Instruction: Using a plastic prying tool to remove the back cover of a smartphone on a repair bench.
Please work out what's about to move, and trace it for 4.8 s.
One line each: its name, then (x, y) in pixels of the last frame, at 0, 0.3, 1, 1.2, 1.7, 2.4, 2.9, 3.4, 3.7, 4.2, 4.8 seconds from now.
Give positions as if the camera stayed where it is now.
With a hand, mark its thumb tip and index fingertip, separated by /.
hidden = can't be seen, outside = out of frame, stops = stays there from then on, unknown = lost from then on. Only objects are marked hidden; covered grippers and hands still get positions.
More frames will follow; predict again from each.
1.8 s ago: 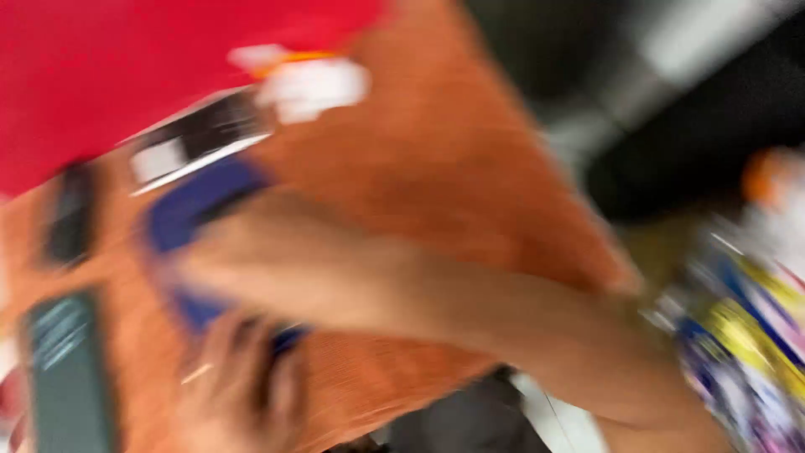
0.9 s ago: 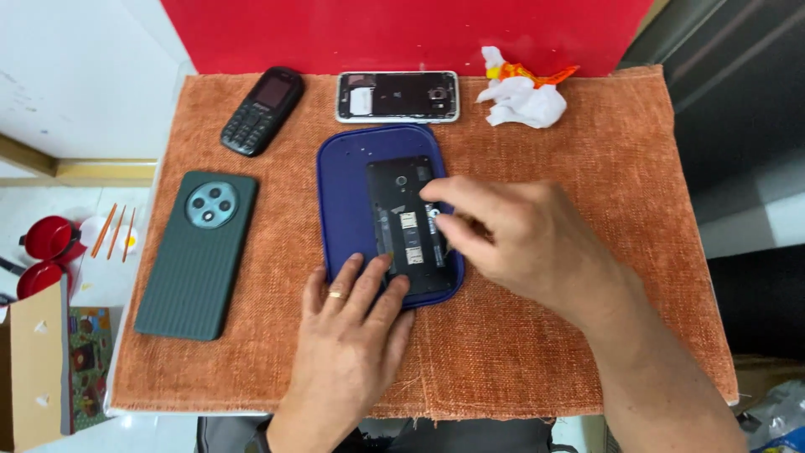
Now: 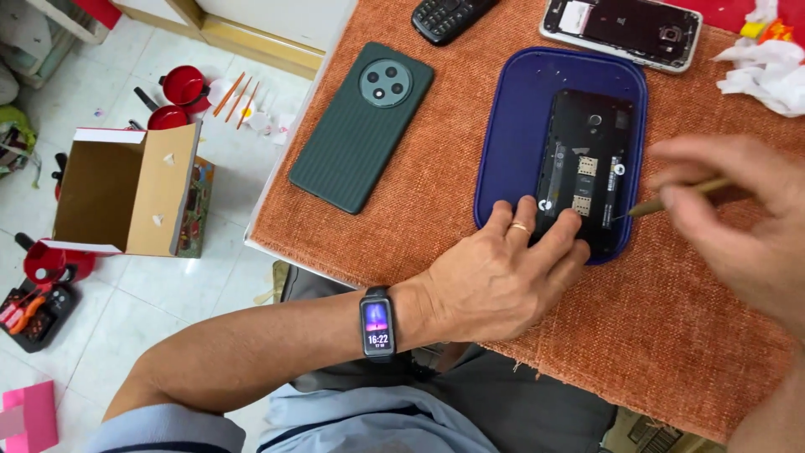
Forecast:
small brass-colored screwdriver: (679, 196) (683, 187) (700, 192) (688, 195) (686, 193) (685, 196) (681, 195) (683, 194) (689, 198) (700, 197) (693, 203)
left hand: (561, 280)/(580, 242) (548, 284)/(576, 240) (563, 276)/(570, 244) (562, 277)/(567, 245) (562, 277)/(569, 245) (561, 279)/(568, 246) (563, 280)/(568, 247) (560, 280)/(567, 247) (567, 277)/(572, 246) (561, 269)/(558, 228) (560, 265)/(551, 207)
right hand: (663, 192)/(650, 150) (673, 185)/(656, 149) (671, 177)/(669, 145) (670, 186)/(655, 149) (668, 188)/(656, 147) (676, 181)/(663, 149) (666, 197)/(650, 153) (668, 189)/(663, 144) (677, 184)/(654, 156) (678, 177)/(663, 156) (682, 191)/(662, 179)

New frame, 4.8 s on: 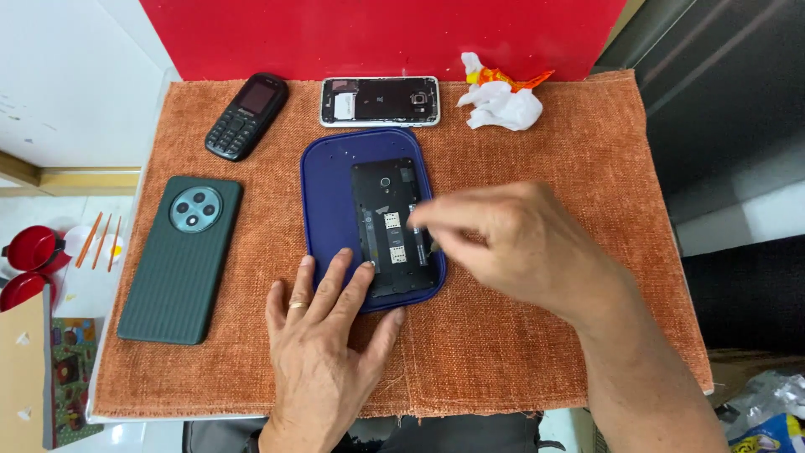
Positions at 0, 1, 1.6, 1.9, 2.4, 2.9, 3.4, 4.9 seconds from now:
right hand: (434, 231)/(413, 229) (435, 232)/(390, 225) (433, 226)/(401, 217) (430, 227)/(398, 210) (429, 229)/(397, 211) (437, 239)/(385, 216) (428, 220)/(398, 206) (434, 222)/(401, 209)

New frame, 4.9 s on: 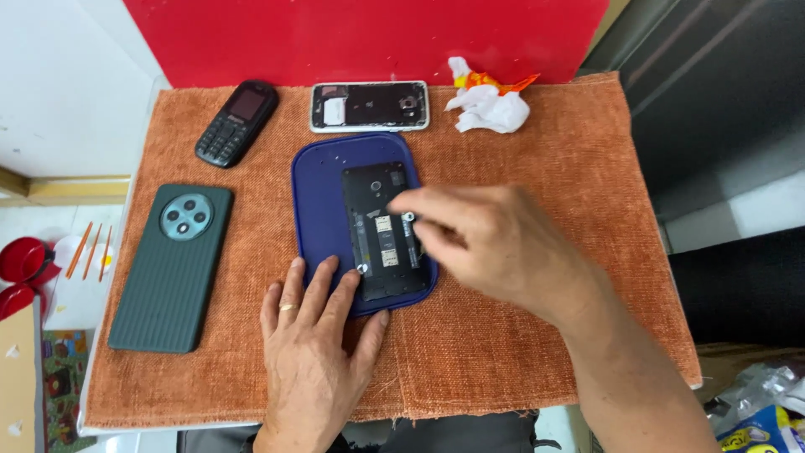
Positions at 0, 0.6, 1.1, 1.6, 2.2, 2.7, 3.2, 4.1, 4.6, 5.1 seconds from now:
small brass-colored screwdriver: (434, 235) (435, 236) (432, 236) (433, 246) (432, 246) (430, 240) (426, 240) (417, 239) (415, 246) (422, 240)
left hand: (384, 313)/(355, 275) (384, 313)/(354, 274) (384, 314)/(353, 274) (385, 313)/(355, 273) (385, 313)/(354, 274) (385, 314)/(356, 275) (384, 314)/(355, 275) (392, 324)/(378, 279) stops
right hand: (423, 224)/(390, 212) (421, 228)/(387, 211) (418, 229)/(398, 213) (420, 237)/(379, 226) (422, 236)/(379, 223) (422, 222)/(385, 209) (415, 231)/(385, 209) (412, 238)/(381, 208) (414, 240)/(373, 213) (417, 227)/(385, 213)

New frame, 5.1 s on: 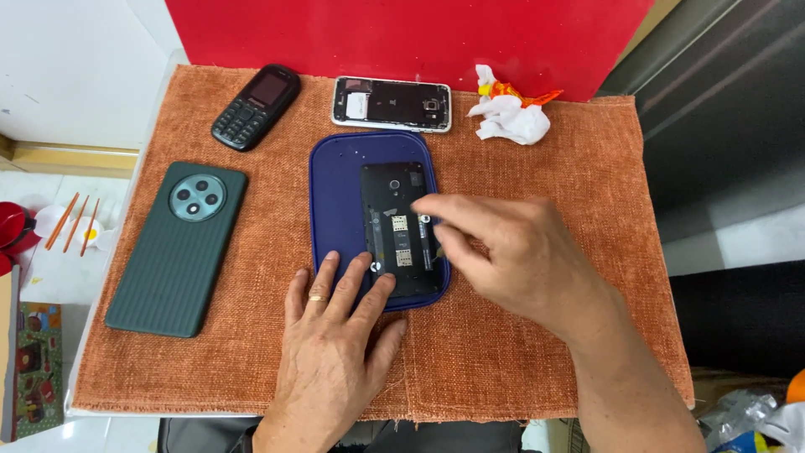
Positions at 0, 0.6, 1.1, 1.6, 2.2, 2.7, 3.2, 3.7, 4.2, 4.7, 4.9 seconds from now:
small brass-colored screwdriver: (447, 243) (450, 242) (447, 243) (439, 246) (437, 244) (438, 250) (440, 246) (454, 243) (463, 243) stops
right hand: (441, 230)/(413, 212) (444, 231)/(410, 208) (438, 229)/(417, 207) (437, 240)/(405, 214) (436, 237)/(409, 211) (441, 243)/(405, 219) (444, 238)/(409, 212) (446, 230)/(409, 210) (447, 227)/(418, 201) (447, 222)/(421, 194) (446, 233)/(414, 198)

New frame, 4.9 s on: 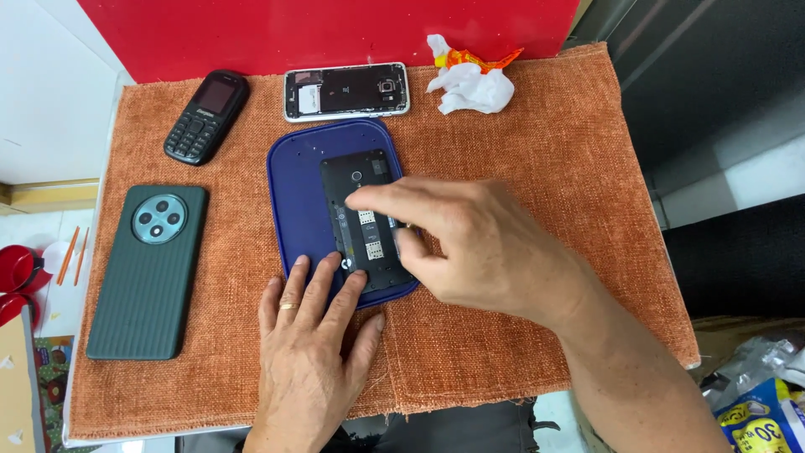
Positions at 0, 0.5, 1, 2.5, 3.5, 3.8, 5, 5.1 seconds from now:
small brass-colored screwdriver: (415, 234) (419, 227) (419, 208) (441, 182) (341, 185) (339, 187) (319, 179) (321, 173)
left hand: (381, 317)/(361, 272) (381, 318)/(361, 274) (359, 322)/(341, 265) (349, 328)/(340, 281) (357, 339)/(346, 285) (357, 338)/(346, 285) (353, 339)/(361, 294) (352, 339)/(359, 294)
right hand: (399, 222)/(357, 192) (406, 211)/(365, 182) (416, 190)/(380, 159) (422, 169)/(408, 123) (330, 162)/(320, 128) (326, 163)/(316, 131) (302, 164)/(259, 123) (302, 157)/(260, 122)

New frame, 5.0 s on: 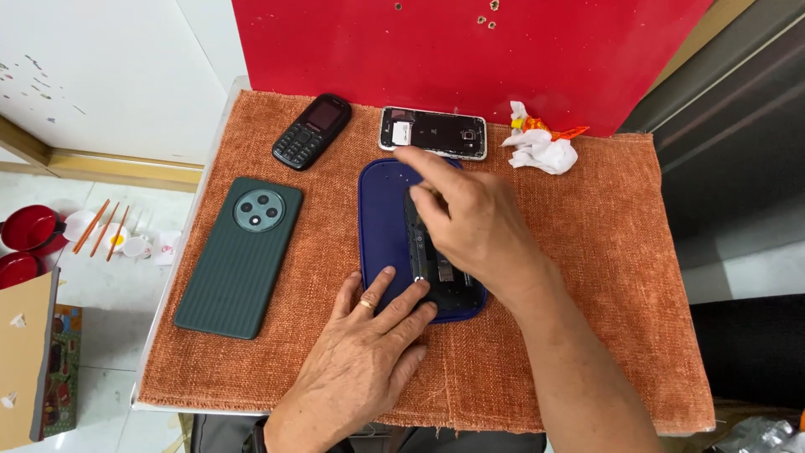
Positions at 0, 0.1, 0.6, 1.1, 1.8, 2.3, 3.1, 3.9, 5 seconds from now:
left hand: (424, 347)/(435, 307) (423, 347)/(434, 308) (423, 347)/(434, 308) (423, 346)/(434, 308) (433, 367)/(435, 306) (432, 366)/(435, 306) (432, 368)/(435, 306) (434, 373)/(437, 306) (437, 376)/(436, 308)
right hand: (420, 186)/(399, 148) (421, 181)/(399, 147) (421, 187)/(395, 156) (423, 190)/(396, 160) (424, 195)/(393, 162) (420, 196)/(389, 162) (428, 200)/(393, 165) (430, 200)/(392, 164) (424, 194)/(394, 160)

